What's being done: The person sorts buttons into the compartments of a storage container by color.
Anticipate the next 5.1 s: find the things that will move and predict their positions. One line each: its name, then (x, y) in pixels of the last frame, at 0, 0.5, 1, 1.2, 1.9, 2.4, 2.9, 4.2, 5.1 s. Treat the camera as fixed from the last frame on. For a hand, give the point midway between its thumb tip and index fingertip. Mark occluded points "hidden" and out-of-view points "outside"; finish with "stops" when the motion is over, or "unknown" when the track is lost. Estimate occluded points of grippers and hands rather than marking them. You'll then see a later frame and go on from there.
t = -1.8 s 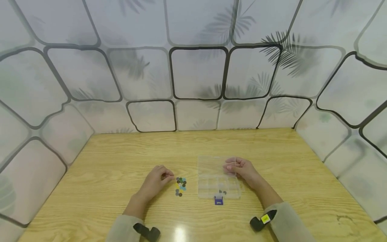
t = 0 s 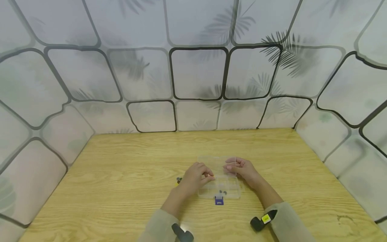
left hand: (213, 177) (211, 177) (200, 177) (194, 177) (178, 181) (178, 190) (179, 195) stops

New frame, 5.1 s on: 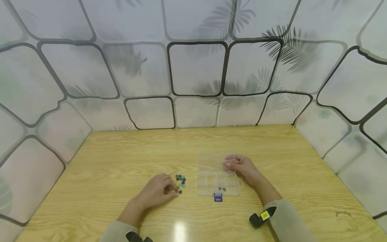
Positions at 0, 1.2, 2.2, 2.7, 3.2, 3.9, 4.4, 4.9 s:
gray button: (177, 191) (178, 191) (202, 186) (215, 186) (222, 187) stops
left hand: (177, 192) (178, 192) (201, 188) (214, 186) (221, 186) (223, 187) (207, 181) (186, 174)

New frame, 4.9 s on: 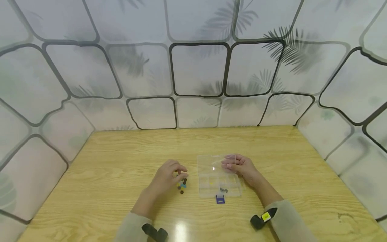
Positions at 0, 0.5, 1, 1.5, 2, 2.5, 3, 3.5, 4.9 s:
gray button: (178, 176) (178, 176) (178, 176) (179, 177) (177, 177) (177, 177) (180, 175) (187, 175) (225, 179)
left hand: (187, 174) (176, 170) (177, 175) (180, 177) (178, 178) (177, 178) (179, 176) (187, 177) (224, 179)

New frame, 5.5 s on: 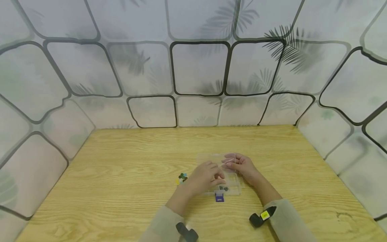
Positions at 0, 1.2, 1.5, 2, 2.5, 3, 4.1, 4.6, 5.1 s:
yellow button: (178, 181) (178, 181) (178, 181) (178, 181) (178, 181) (177, 181) (176, 179) (181, 175) (196, 174)
left hand: (224, 180) (189, 177) (180, 179) (176, 180) (178, 181) (177, 183) (176, 179) (181, 177) (196, 175)

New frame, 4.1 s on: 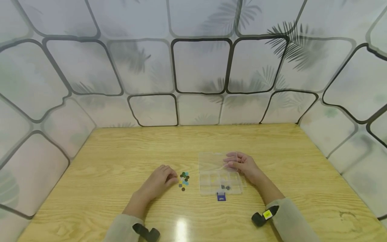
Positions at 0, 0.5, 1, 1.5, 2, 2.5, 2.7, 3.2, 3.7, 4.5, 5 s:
yellow button: (178, 178) (183, 175) (198, 173) (214, 174) (217, 175) (215, 180) stops
left hand: (177, 178) (183, 176) (198, 174) (214, 174) (216, 174) (212, 173) (207, 173) (192, 173) (180, 178) (181, 186) (181, 186)

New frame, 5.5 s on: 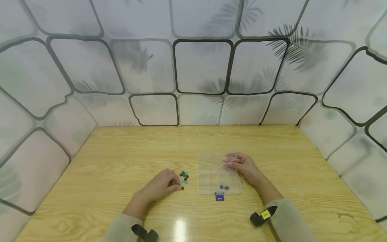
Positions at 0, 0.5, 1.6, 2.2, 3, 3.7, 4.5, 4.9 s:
gray button: (180, 185) (180, 185) (205, 182) (223, 184) (224, 185) (222, 187) stops
left hand: (180, 186) (181, 185) (205, 183) (223, 184) (223, 184) (200, 179) (180, 182) (184, 188)

